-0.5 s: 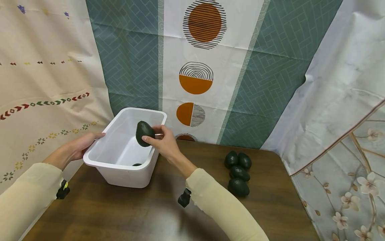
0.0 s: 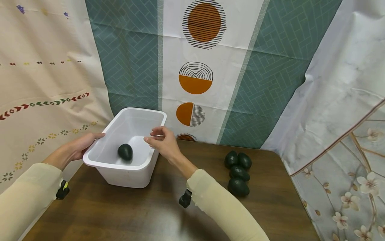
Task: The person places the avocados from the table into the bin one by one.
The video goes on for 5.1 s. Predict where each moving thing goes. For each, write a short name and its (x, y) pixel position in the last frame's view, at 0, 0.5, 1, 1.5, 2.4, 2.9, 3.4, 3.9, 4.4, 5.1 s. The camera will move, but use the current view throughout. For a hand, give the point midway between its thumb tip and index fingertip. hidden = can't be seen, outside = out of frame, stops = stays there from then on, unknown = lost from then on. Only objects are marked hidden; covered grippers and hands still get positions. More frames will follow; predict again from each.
right hand: (146, 135) (149, 137) (154, 139) (162, 142) (185, 150) (197, 148) (206, 146) (212, 147) (220, 148) (227, 152)

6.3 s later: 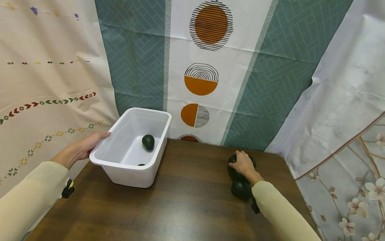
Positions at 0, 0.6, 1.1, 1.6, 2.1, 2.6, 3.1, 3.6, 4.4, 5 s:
dark green avocado: (235, 161) (233, 161) (231, 161) (224, 158) (215, 157) (207, 157) (198, 157) (189, 157) (181, 159) (176, 157)
right hand: (230, 160) (230, 160) (227, 160) (220, 158) (211, 156) (203, 157) (194, 157) (185, 158) (178, 159) (173, 156)

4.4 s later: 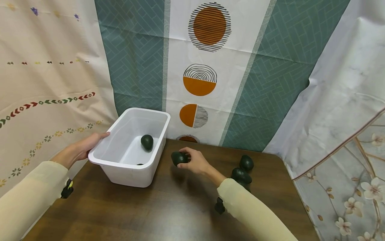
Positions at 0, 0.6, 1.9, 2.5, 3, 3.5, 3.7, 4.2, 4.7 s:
dark green avocado: (180, 159) (175, 156) (172, 141) (168, 139) (161, 139) (154, 140) (151, 141) (145, 143) (139, 142)
right hand: (176, 159) (172, 156) (170, 142) (165, 139) (159, 139) (151, 140) (148, 141) (141, 144) (138, 142)

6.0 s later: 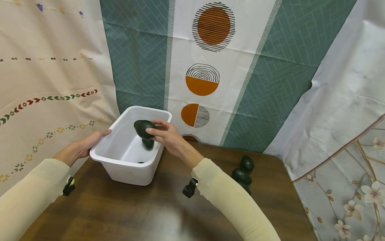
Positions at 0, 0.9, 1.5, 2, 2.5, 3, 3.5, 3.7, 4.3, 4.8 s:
dark green avocado: (144, 129) (149, 133) (131, 160) stops
right hand: (147, 126) (151, 129) (151, 132) (156, 134) (170, 136) (184, 139) (193, 142) (197, 142) (211, 147) (222, 150)

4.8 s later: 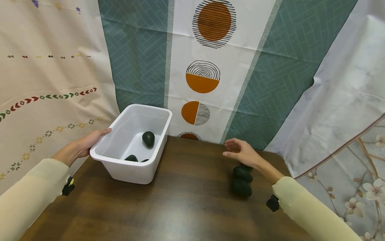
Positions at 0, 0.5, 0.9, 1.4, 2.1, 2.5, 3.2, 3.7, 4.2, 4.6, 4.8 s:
dark green avocado: (242, 174) (242, 174) (242, 174) (242, 174) (240, 173) (239, 173) (240, 172) (238, 171) (237, 171) stops
right hand: (223, 149) (231, 156) (236, 162) (238, 167) (237, 171) (237, 171) stops

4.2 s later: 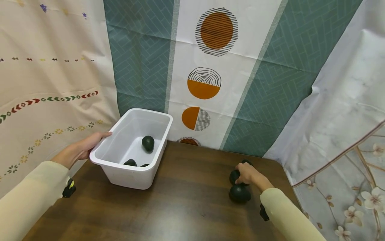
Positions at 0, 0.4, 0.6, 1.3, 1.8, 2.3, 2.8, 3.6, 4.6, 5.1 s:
dark green avocado: (238, 177) (237, 177) (237, 177) (226, 173) (212, 170) (198, 165) (187, 163) (179, 158) (175, 144) (170, 141)
right hand: (234, 177) (234, 177) (234, 177) (222, 172) (208, 170) (193, 166) (183, 163) (174, 158) (170, 143) (166, 140)

